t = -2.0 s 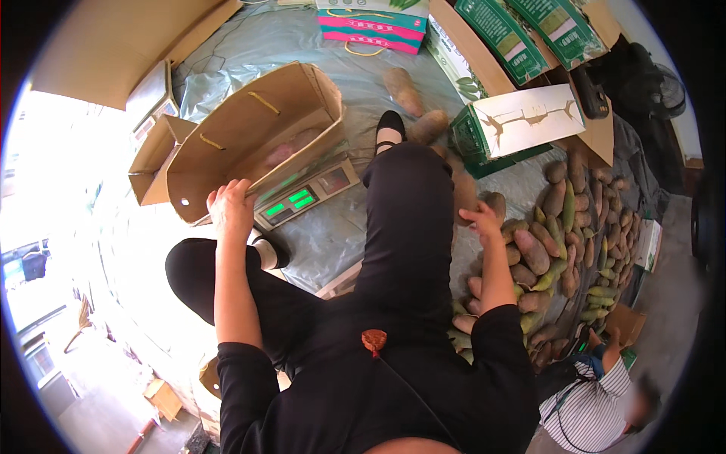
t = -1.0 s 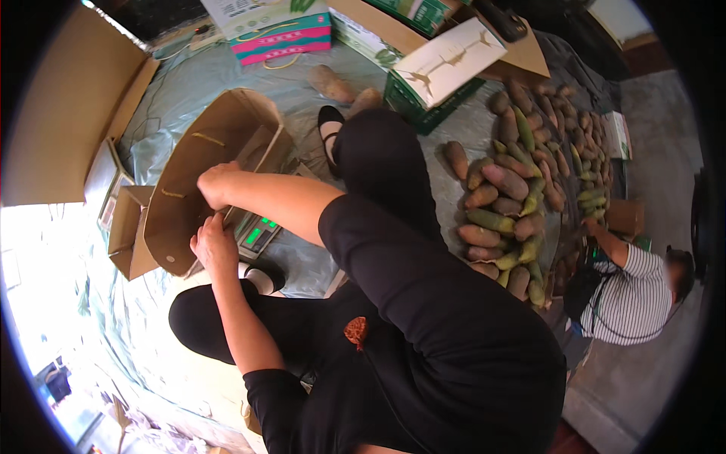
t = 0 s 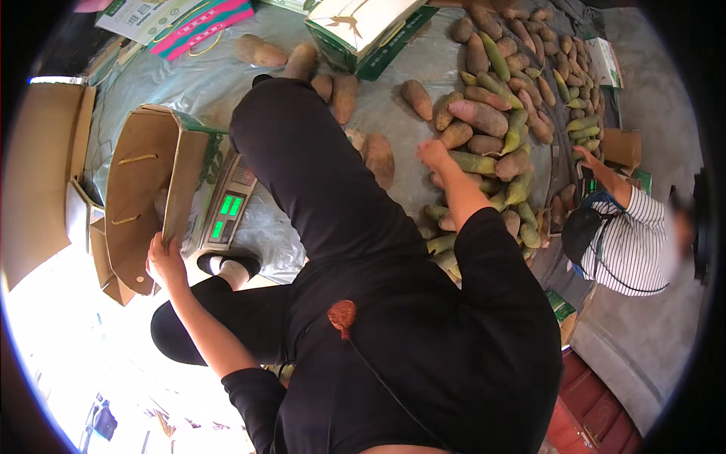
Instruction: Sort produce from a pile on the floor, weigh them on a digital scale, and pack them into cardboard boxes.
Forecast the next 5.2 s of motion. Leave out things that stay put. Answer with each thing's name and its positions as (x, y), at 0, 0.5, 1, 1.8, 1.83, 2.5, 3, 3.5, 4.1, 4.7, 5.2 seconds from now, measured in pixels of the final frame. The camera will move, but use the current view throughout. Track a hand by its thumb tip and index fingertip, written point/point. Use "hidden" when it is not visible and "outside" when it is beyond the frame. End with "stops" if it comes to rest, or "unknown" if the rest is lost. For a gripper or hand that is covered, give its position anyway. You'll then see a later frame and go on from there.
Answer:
curved green radish: (474, 163) (477, 158) (458, 160) (374, 102) (363, 90) (110, 172) (152, 188) stops
long pinkish-brown radish: hidden hidden hidden hidden hidden hidden hidden (454, 216) (461, 216) (462, 203) (374, 87)
left hand: (172, 239)/(165, 236) (166, 250)/(159, 247) (169, 251)/(162, 248) (174, 246)/(169, 240) (174, 246)/(169, 239) (176, 243)/(169, 234) (169, 246)/(157, 237) (163, 250)/(153, 245) (165, 245)/(155, 238) (176, 246)/(169, 240) (174, 249)/(166, 247)
right hand: (419, 155)/(419, 152) (444, 161)/(446, 150) (448, 159)/(447, 152) (399, 90)/(406, 74) (391, 81)/(398, 63) (112, 140)/(125, 103) (346, 65)/(346, 58) (418, 222)/(417, 219) (437, 221)/(435, 211) (445, 204)/(445, 197) (387, 96)/(392, 67)

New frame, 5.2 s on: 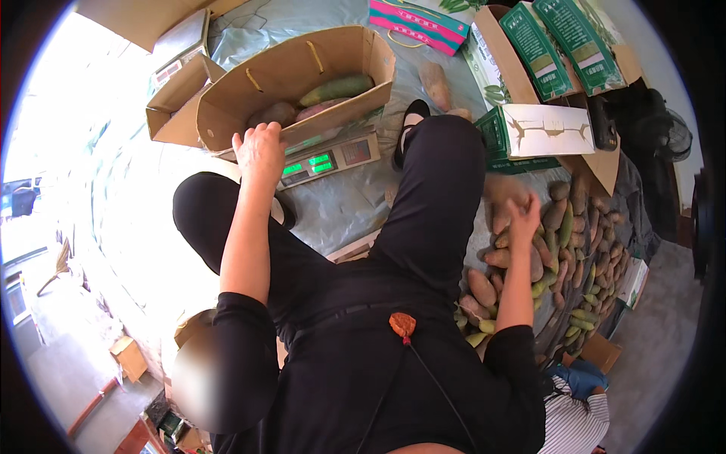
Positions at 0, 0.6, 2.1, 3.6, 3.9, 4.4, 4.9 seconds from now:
long pinkish-brown radish: (505, 190) (304, 98) hidden (320, 112) stops
yellow-green radish with thin root: hidden hidden hidden (431, 34) (316, 89) stops
left hand: (280, 145)/(276, 136) (277, 146)/(270, 140) (254, 140)/(246, 131) (272, 148)/(274, 141) (276, 148)/(273, 140) (266, 142)/(261, 126) (255, 144)/(250, 129)
right hand: (510, 203)/(527, 189) (352, 69)/(363, 46) (467, 311)/(467, 311) outside (409, 12)/(401, 14) (508, 197)/(506, 190) (454, 304)/(455, 296)

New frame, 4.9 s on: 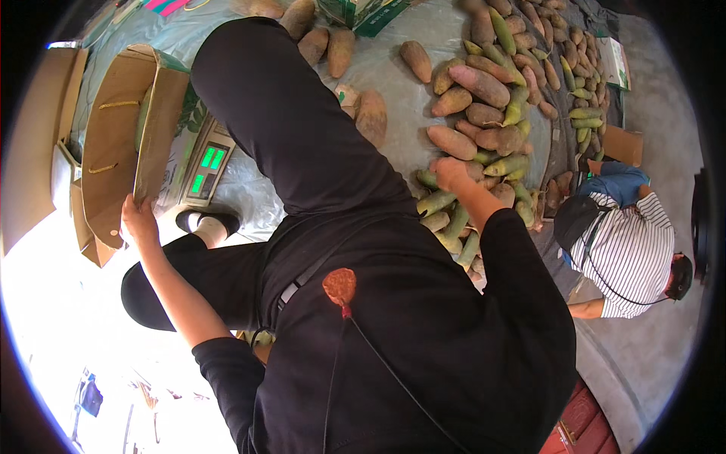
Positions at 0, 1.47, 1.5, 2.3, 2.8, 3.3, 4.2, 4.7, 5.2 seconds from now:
dark green radish: hidden outside outside (131, 159) stops
large pale green radish with root tail: hidden hidden hidden hidden hidden hidden (429, 138) outside (130, 86)
left hand: (147, 200)/(136, 194) (157, 199)/(154, 189) (159, 199)/(153, 189) (153, 194)/(142, 182) (147, 203)/(134, 196) (149, 204)/(139, 195) (153, 195)/(150, 188) stops
right hand: (440, 178)/(436, 169) (369, 12)/outside outside (290, 7)/outside (428, 171)/(432, 163) (426, 208)/(433, 194) (434, 137)/(436, 113) unknown

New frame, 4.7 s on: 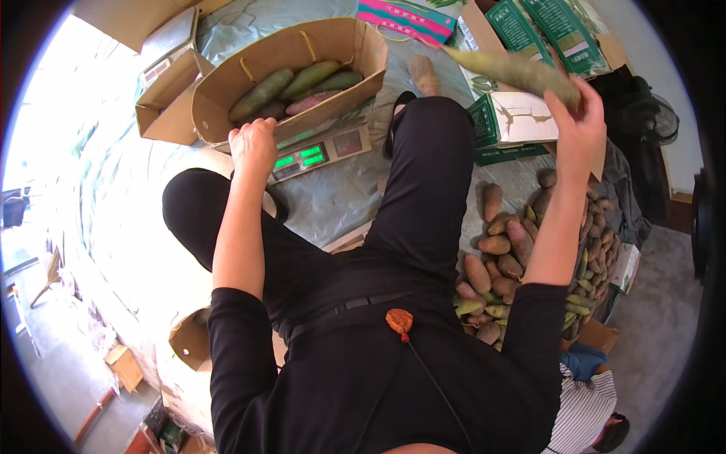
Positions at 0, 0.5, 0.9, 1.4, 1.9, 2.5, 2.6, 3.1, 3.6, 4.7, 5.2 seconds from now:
large pale green radish with root tail: (517, 73) (337, 49) (349, 49) (349, 49) (349, 49) (349, 49) (349, 49) (349, 49) (349, 49) (349, 49) (346, 54)
slender green radish: hidden hidden hidden hidden hidden hidden hidden hidden (498, 175) (271, 106) (271, 106)
left hand: (267, 136)/(273, 129) (269, 136)/(269, 128) (268, 136)/(267, 122) (254, 135)/(248, 117) (262, 138)/(258, 123) (265, 139)/(263, 130) (269, 138)/(267, 129) (274, 137)/(274, 127) (275, 136)/(273, 119) stops
right hand: (550, 92)/(569, 77) (478, 93)/(483, 80) (483, 238)/(486, 233) (467, 267)/(469, 265) (443, 312)/(442, 303) (438, 306)/(440, 299) (439, 312)/(440, 300) (447, 310)/(450, 297) (498, 179)/(513, 165) (374, 33)/(376, 10) (363, 46)/(359, 16)

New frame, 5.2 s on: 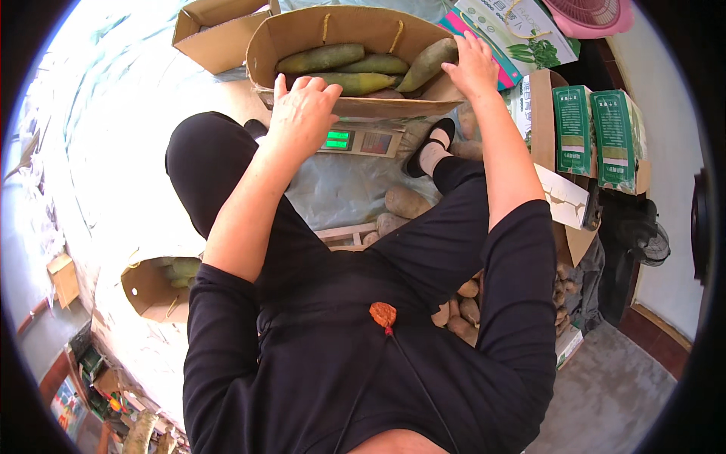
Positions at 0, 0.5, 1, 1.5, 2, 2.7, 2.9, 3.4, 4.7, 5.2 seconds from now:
large pale green radish with root tail: (428, 65) (429, 74) (429, 68) (430, 81) (431, 96) stops
left hand: (327, 118)/(335, 90) (330, 117)/(338, 90) (330, 114)/(336, 89) (334, 102)/(338, 78) unknown
right hand: (446, 66)/(457, 37) (448, 71)/(461, 57) (450, 60)/(453, 40) (512, 67)/(516, 54) (469, 228)/(467, 227) unknown

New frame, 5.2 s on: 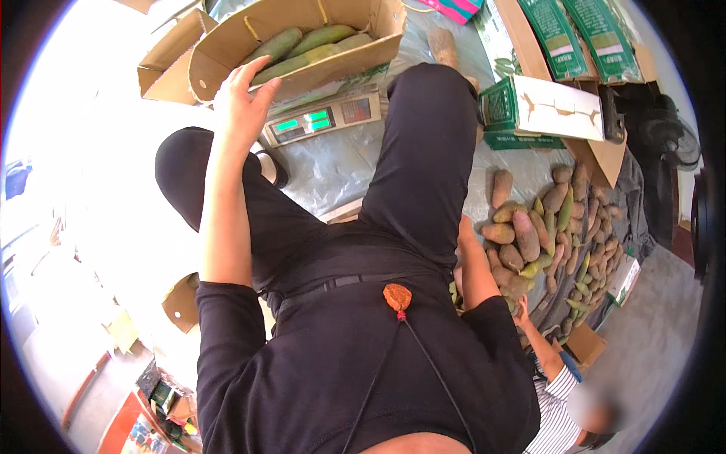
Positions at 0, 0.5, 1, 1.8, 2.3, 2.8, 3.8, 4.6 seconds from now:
open cardboard gift box with yellow rope handles: (297, 51) (297, 51) (285, 46) (295, 42) (287, 47) (230, 56) (193, 247) (194, 234)
yellow-green radish with thin root: (321, 39) (321, 39) (321, 39) (321, 39) (310, 40) (263, 43) hidden hidden
dark green radish: (272, 49) (272, 49) (272, 49) (272, 49) (254, 59) (211, 73) hidden hidden
large pale green radish with root tail: (349, 43) (349, 43) (349, 43) (349, 43) (285, 52) (209, 73) hidden hidden
slender green radish: (297, 62) (297, 62) (297, 62) (297, 62) (254, 70) (197, 90) hidden hidden
left hand: (276, 80)/(265, 58) (167, 53)/(163, 52) (197, 79)/(199, 81) (208, 75)/(210, 80) (210, 67)/(210, 75) (162, 87)/(171, 96) (165, 275)/(166, 275) (161, 263)/(151, 269)
right hand: (444, 214)/(441, 213) (489, 35)/(487, 29) (391, 16)/(395, 10) (386, 17)/(403, 3) (388, 6)/outside outside (198, 213)/(206, 198) (194, 22)/(200, 11)

